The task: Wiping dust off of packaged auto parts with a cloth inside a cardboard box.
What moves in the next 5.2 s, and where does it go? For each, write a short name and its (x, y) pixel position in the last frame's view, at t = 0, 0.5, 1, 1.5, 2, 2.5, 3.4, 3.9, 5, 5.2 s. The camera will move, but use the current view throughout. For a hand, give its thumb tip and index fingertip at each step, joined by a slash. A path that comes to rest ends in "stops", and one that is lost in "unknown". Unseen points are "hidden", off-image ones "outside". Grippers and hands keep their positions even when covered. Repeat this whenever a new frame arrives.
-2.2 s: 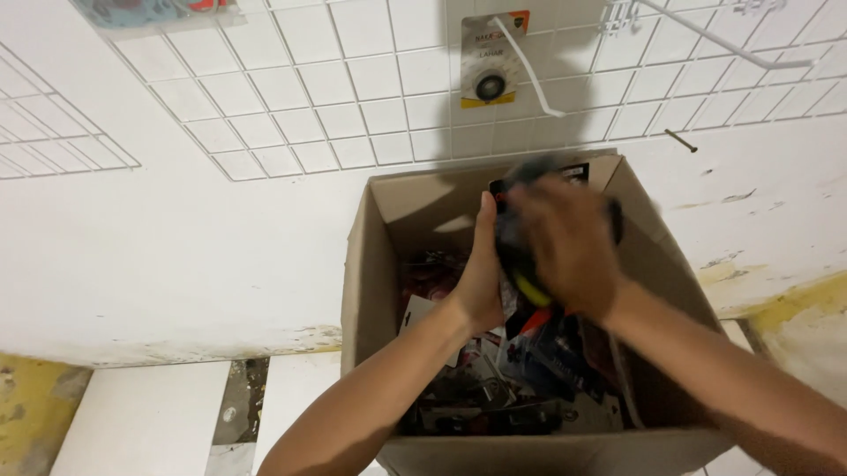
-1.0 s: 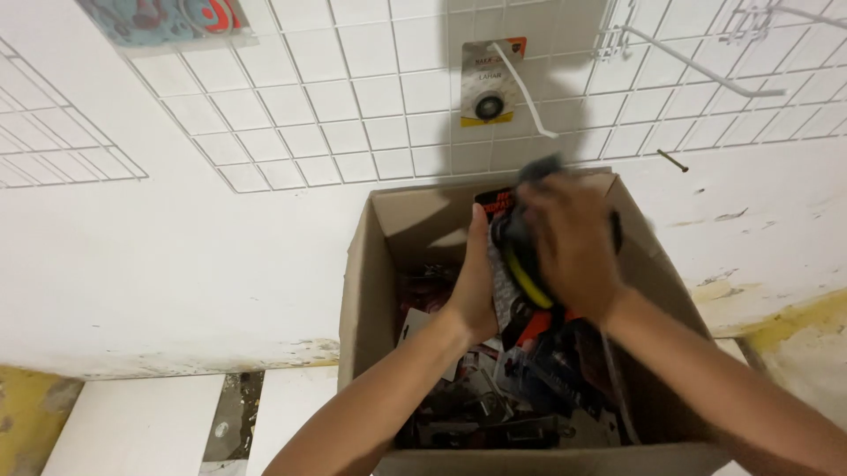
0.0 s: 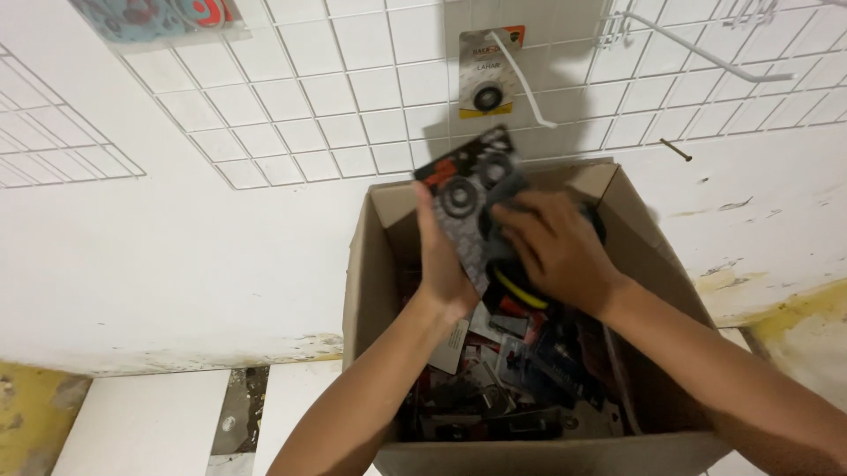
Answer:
carded pack of oil seals: (487, 218) (473, 213) (480, 216) (474, 204) (469, 234) (468, 207) (511, 233) (541, 256) (512, 242) (528, 256)
gray and yellow cloth: (532, 249) (507, 281) (522, 277) (567, 237) (500, 270) (494, 328) (533, 226) (571, 208) (514, 235) (555, 201)
left hand: (408, 170)/(498, 166) (386, 184)/(463, 173) (412, 182)/(492, 186) (378, 169)/(449, 161) (455, 170)/(429, 174) (409, 183)/(449, 171) (434, 173)/(519, 188) (478, 205)/(524, 227) (446, 186)/(503, 203) (471, 202)/(528, 219)
right hand: (507, 226)/(499, 211) (464, 286)/(455, 269) (477, 270)/(468, 252) (551, 187)/(531, 178) (485, 286)/(471, 247) (480, 346)/(447, 332) (488, 254)/(473, 204) (520, 218)/(512, 165) (468, 280)/(456, 222) (512, 207)/(512, 150)

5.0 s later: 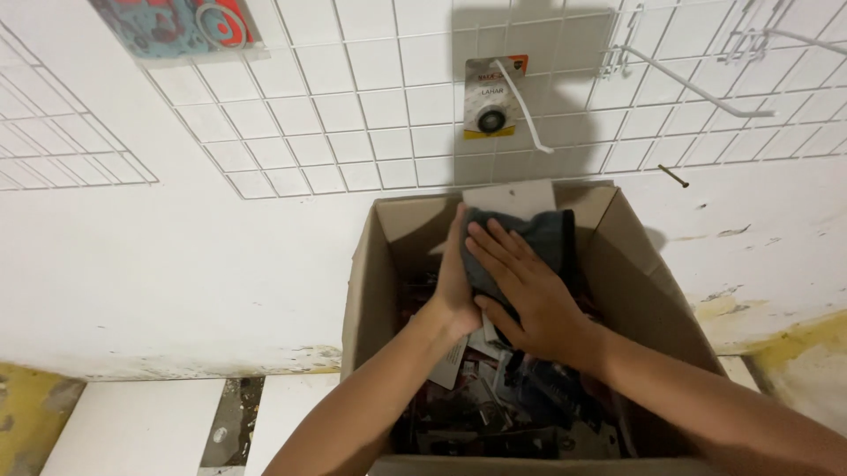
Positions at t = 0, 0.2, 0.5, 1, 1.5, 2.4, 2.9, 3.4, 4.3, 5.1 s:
carded pack of oil seals: (516, 260) (532, 275) (506, 256) (519, 260) (519, 260) (479, 229) (498, 241) (520, 257) (526, 264) (498, 237)
gray and yellow cloth: (519, 254) (560, 222) (511, 252) (542, 234) (552, 234) (504, 262) (534, 236) (526, 257) (546, 235) (510, 254)
left hand: (453, 204)/(508, 222) (477, 220)/(533, 238) (447, 209)/(496, 228) (455, 187)/(520, 203) (454, 194)/(524, 218) (392, 202)/(463, 189) (424, 202)/(491, 196) (453, 201)/(513, 226) (468, 199)/(534, 226) (434, 197)/(497, 206)
right hand: (472, 296)/(463, 240) (518, 226)/(519, 172) (475, 296)/(461, 242) (501, 261)/(493, 204) (517, 249)/(515, 193) (473, 312)/(456, 264) (509, 252)/(497, 204) (474, 309)/(462, 255) (503, 248)/(505, 190) (470, 294)/(464, 237)

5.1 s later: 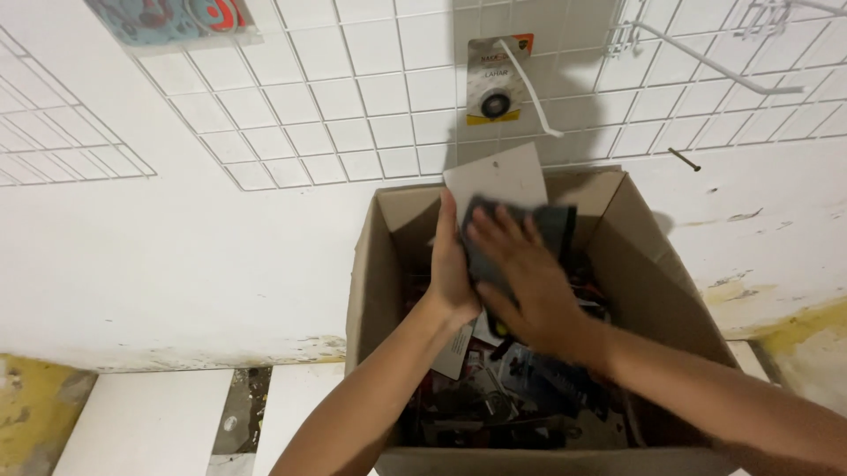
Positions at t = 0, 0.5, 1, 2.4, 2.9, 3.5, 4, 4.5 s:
carded pack of oil seals: (503, 227) (524, 252) (514, 243) (529, 266) (530, 262) (528, 259) (528, 259) (535, 267)
gray and yellow cloth: (516, 245) (533, 230) (548, 220) (527, 240) (546, 232) (525, 245) (525, 242) (551, 234)
left hand: (437, 186)/(502, 195) (465, 194)/(518, 209) (446, 183)/(510, 210) (479, 200)/(523, 218) (475, 204)/(525, 219) (478, 201)/(535, 214) (475, 197)/(533, 222) (478, 209)/(527, 225)
right hand: (475, 286)/(468, 227) (493, 255)/(491, 194) (528, 215)/(530, 159) (485, 277)/(477, 222) (516, 230)/(510, 180) (481, 293)/(469, 239) (490, 284)/(475, 235) (519, 235)/(511, 180)

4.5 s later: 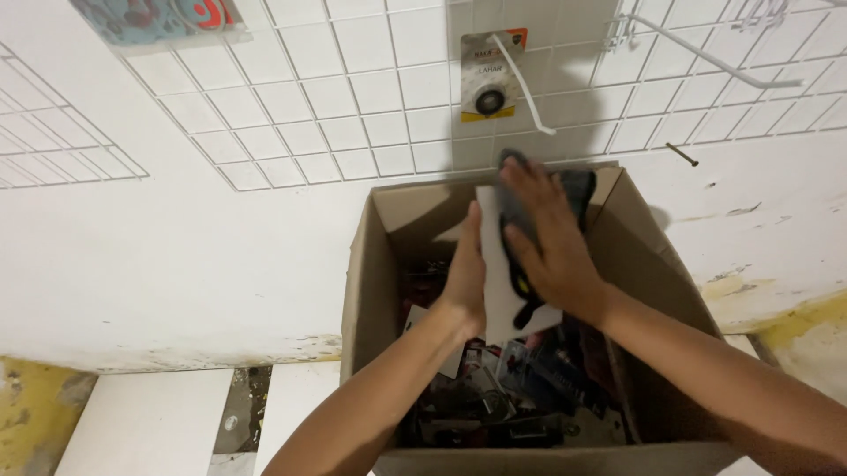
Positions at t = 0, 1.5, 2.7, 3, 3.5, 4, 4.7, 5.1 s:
carded pack of oil seals: (525, 259) (488, 240) (531, 251) (532, 245) (515, 238) (516, 245) stops
gray and yellow cloth: (540, 225) (496, 246) (537, 225) (540, 224) (538, 218) (547, 209) (538, 219) (528, 230)
left hand: (466, 201)/(517, 217) (427, 187)/(478, 196) (457, 205)/(500, 222) (466, 195)/(502, 205) (451, 193)/(515, 189) (464, 192)/(515, 201) (452, 204)/(503, 209) (449, 201)/(496, 205)
right hand: (508, 227)/(499, 170) (467, 279)/(450, 229) (493, 261)/(479, 206) (494, 261)/(483, 206) (503, 238)/(494, 183) (537, 204)/(534, 151) (497, 243)/(488, 189) (482, 272)/(467, 220)

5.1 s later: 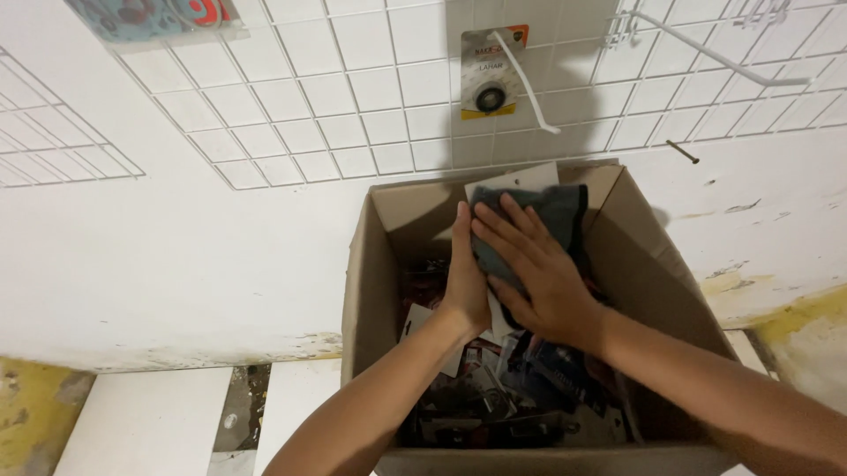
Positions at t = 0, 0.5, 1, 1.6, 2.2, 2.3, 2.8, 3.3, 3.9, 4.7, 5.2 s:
carded pack of oil seals: (523, 249) (508, 249) (518, 269) (517, 249) (510, 247) (515, 241) (505, 247) (498, 248) (492, 247) stops
gray and yellow cloth: (532, 233) (510, 252) (524, 238) (531, 223) (515, 236) (515, 248) (516, 258) (520, 242) (523, 236) (527, 231) (532, 241)
left hand: (452, 204)/(499, 207) (446, 191)/(507, 212) (478, 198)/(526, 214) (472, 212)/(521, 197) (454, 200)/(482, 188) (436, 191)/(484, 206) (437, 212)/(479, 206) (431, 216)/(435, 217) (428, 192)/(425, 205) (427, 193)/(453, 185) (417, 195)/(457, 195)
right hand: (486, 275)/(471, 223) (488, 300)/(474, 232) (504, 287)/(507, 200) (512, 253)/(510, 189) (484, 281)/(475, 225) (478, 295)/(463, 245) (500, 303)/(485, 252) (498, 272)/(486, 224) (505, 256)/(497, 207) (504, 254)/(496, 199) (518, 259)/(512, 202)

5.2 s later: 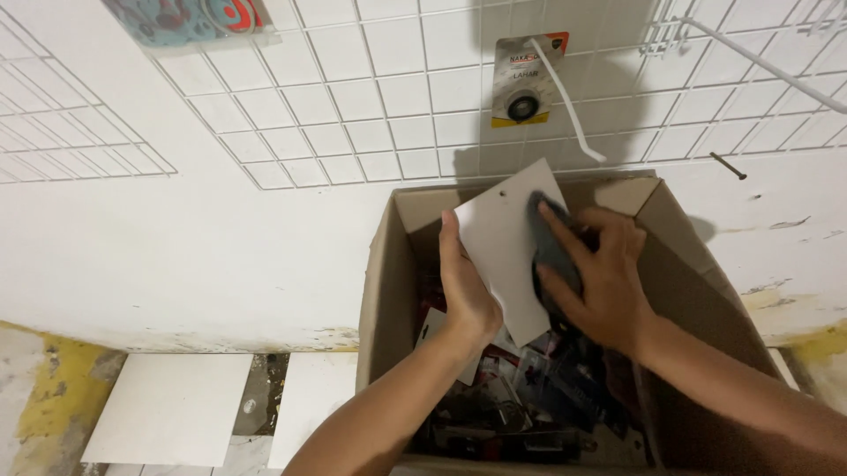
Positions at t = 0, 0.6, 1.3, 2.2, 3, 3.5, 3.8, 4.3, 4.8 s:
carded pack of oil seals: (520, 251) (522, 244) (502, 220) (526, 262) (531, 265) (547, 272) (542, 267) (566, 264) (565, 270)
gray and yellow cloth: (559, 251) (530, 284) (565, 246) (557, 285) (569, 281) (590, 232) (577, 230) (609, 239) (573, 261)
left hand: (444, 203)/(483, 202) (441, 221)/(488, 208) (535, 213)/(454, 203) (476, 206)/(524, 222) (492, 215)/(530, 236) (499, 224)/(557, 225) (495, 208)/(558, 215) (519, 224)/(543, 193) (498, 232)/(523, 205)
right hand: (543, 269)/(539, 211) (510, 322)/(497, 271) (551, 254)/(554, 202) (535, 319)/(510, 261) (529, 303)/(513, 253) (572, 244)/(596, 187) (570, 243)/(543, 194) (564, 256)/(553, 205) (536, 291)/(510, 246)

